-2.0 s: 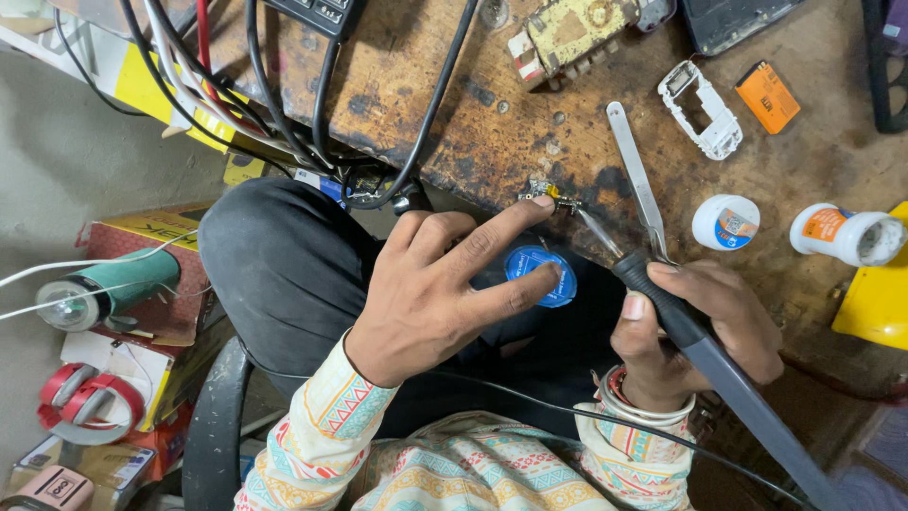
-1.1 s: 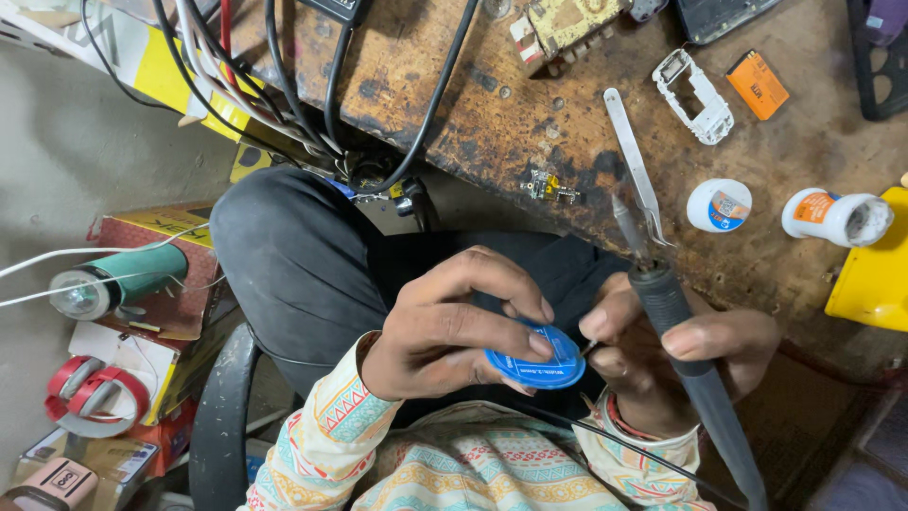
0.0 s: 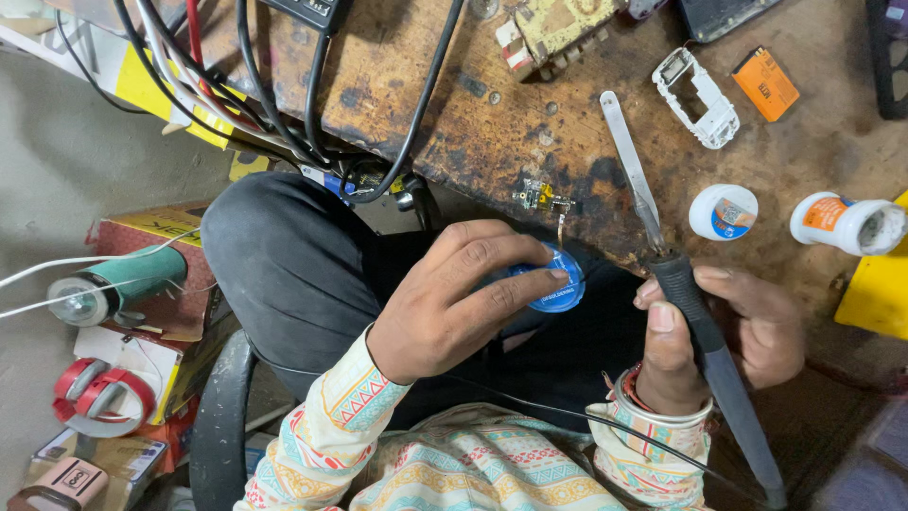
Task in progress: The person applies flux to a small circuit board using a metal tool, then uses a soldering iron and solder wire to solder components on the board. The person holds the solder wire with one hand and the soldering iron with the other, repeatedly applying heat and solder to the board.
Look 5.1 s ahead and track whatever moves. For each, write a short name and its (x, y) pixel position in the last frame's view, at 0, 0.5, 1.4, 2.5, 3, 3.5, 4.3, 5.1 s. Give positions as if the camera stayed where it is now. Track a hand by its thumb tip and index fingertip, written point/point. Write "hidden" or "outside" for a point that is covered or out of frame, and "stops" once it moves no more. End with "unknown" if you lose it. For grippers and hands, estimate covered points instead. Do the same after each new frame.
dark grey soldering iron: (712, 355) (705, 341) (614, 275) (651, 317) (655, 307) (659, 303) (660, 308) (661, 318)
blue spool of solder wick: (548, 278) (514, 251) (490, 239) (504, 218) (503, 207) (503, 200) (469, 200) (457, 156)
small circuit board: (543, 197) (543, 197) (547, 174) (550, 138) stops
curved metal tweezers: (633, 168) (633, 168) (640, 109) (631, 82) stops
left hand: (529, 314)/(558, 274) (491, 273)/(514, 240) (491, 253)/(495, 232) (503, 239)/(518, 205) (503, 228)/(518, 191) (494, 224)/(519, 183) (473, 224)/(489, 190) (471, 159)/(455, 135)
right hand: (671, 305)/(720, 278) (660, 297)/(703, 263) (562, 202)/(603, 194) (598, 259)/(640, 227) (603, 253)/(644, 220) (608, 251)/(647, 216) (606, 252)/(649, 221) (584, 253)/(635, 225)

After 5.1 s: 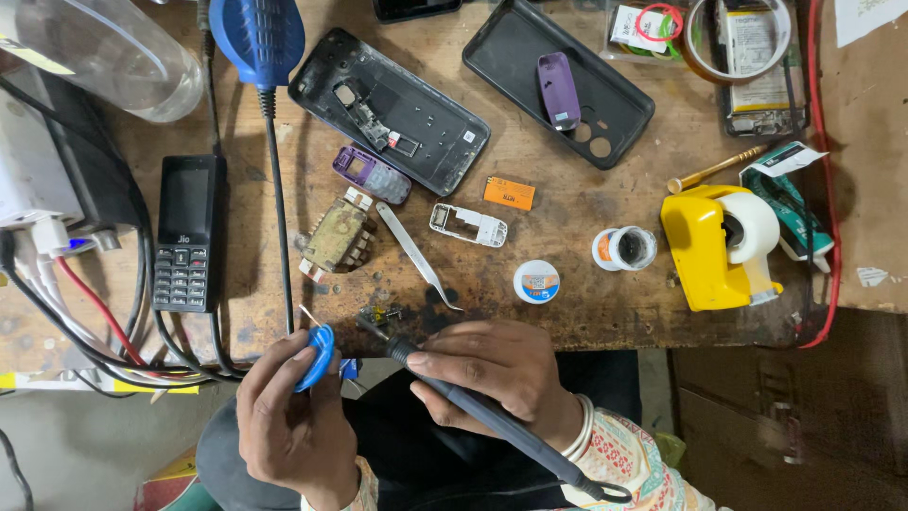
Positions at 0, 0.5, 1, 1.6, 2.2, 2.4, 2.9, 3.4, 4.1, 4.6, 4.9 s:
dark grey soldering iron: (482, 409) (486, 409) (487, 411) (518, 425) (522, 400) (522, 385) (522, 394) stops
blue spool of solder wick: (315, 358) (325, 369) (342, 364) (319, 419) (370, 384) (384, 368) (387, 367) (397, 356) (398, 356) (396, 361) (399, 365)
left hand: (333, 351)/(302, 349) (345, 355)/(312, 363) (353, 357)/(334, 356) (333, 425)/(307, 408) (387, 380)/(368, 380) (390, 377)/(382, 364) (391, 388)/(391, 363) (393, 382)/(400, 354) (393, 379)/(404, 352) (394, 388)/(399, 356) (399, 393)/(394, 359)
right hand: (414, 385)/(415, 359) (417, 388)/(422, 358) (420, 389)/(425, 355) (455, 405)/(451, 375) (470, 367)/(471, 330) (477, 360)/(480, 321) (475, 371)/(481, 332) (466, 370)/(470, 335) (456, 378)/(462, 339) stops

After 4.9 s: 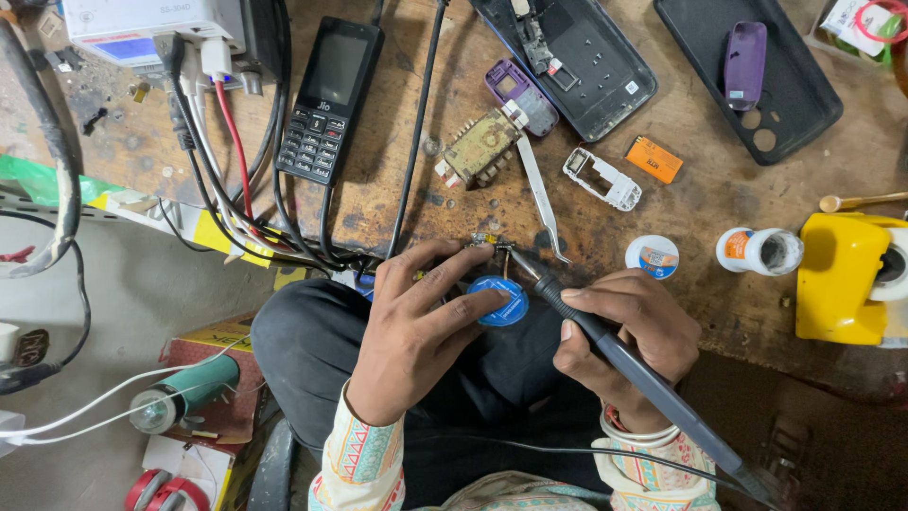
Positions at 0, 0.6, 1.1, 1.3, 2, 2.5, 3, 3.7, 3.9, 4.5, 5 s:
blue spool of solder wick: (497, 301) (497, 299) (497, 298) (497, 298) (497, 292) (495, 292) (494, 292) (494, 294) (495, 292) (496, 280) (494, 281)
right hand: (554, 329)/(573, 295) (560, 320)/(577, 289) (559, 319)/(574, 288) (559, 321)/(575, 289) (558, 319)/(574, 288) (558, 317)/(573, 289) (561, 320)/(573, 293) (573, 325)/(585, 295) (583, 320)/(593, 292) (568, 318)/(580, 291) (557, 319)/(571, 291)

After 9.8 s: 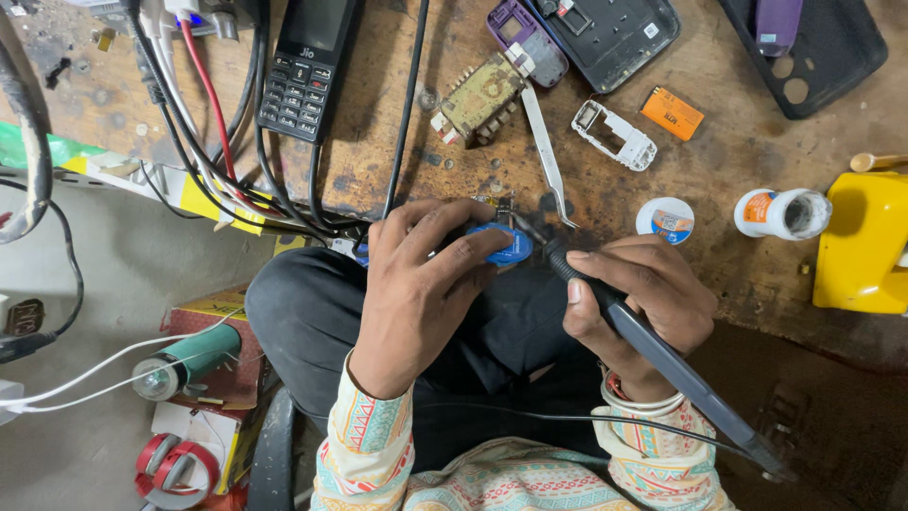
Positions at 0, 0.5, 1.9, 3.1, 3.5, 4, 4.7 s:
dark grey soldering iron: (640, 336) (641, 336) (636, 338) (661, 341) (686, 337) (681, 371) (684, 386)
blue spool of solder wick: (501, 244) (501, 242) (497, 242) (483, 270) (482, 291) (516, 334) (520, 354)
left hand: (492, 277)/(500, 237) (500, 269)/(502, 234) (498, 270)/(499, 231) (476, 295)/(491, 262) (490, 308)/(482, 282) (505, 356)/(513, 330) (550, 375)/(553, 356)
right hand: (567, 284)/(583, 254) (567, 287)/(583, 254) (563, 284)/(579, 254) (618, 297)/(615, 259) (650, 336)/(654, 266) (595, 349)/(657, 309) (600, 355)/(670, 324)

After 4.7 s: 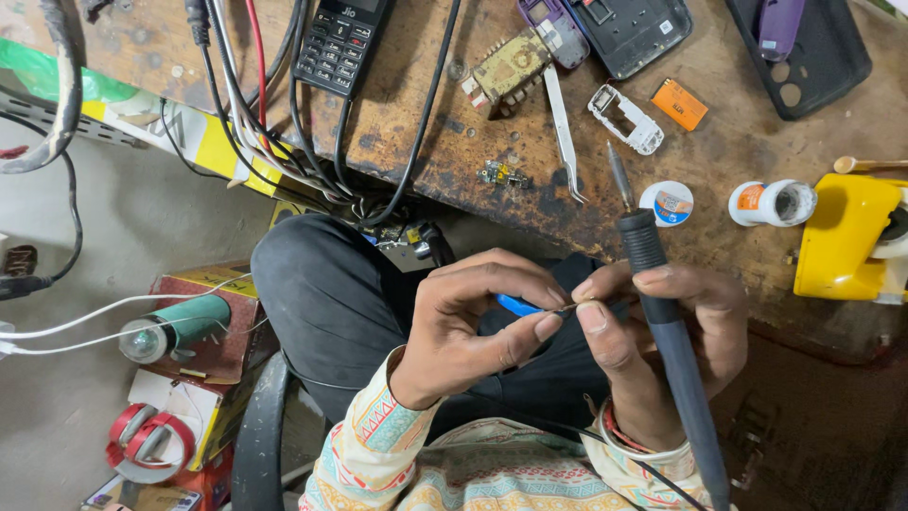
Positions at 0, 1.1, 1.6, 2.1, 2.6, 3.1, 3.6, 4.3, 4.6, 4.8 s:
dark grey soldering iron: (670, 338) (703, 340) (619, 352) (632, 344) (631, 342) (636, 360) (632, 352) (616, 322) (644, 301) (664, 313)
blue spool of solder wick: (521, 307) (511, 315) (491, 310) (500, 308) (513, 312) (507, 327) (494, 320) (452, 300) (440, 286) (451, 264)
left hand: (548, 326)/(551, 308) (548, 328)/(540, 310) (535, 320)/(529, 298) (534, 316)/(504, 285) (525, 328)/(515, 302) (524, 341)/(508, 313) (514, 348)/(527, 297) (483, 298)/(503, 304) (481, 269)/(485, 268) (485, 241)/(481, 237)
right hand: (594, 311)/(660, 281) (612, 311)/(714, 295) (554, 320)/(617, 314) (558, 317)/(613, 280) (560, 313)/(605, 275) (580, 317)/(638, 313) (564, 314)/(626, 306) (576, 312)/(613, 301) (607, 311)/(658, 271) (679, 338)/(703, 247)

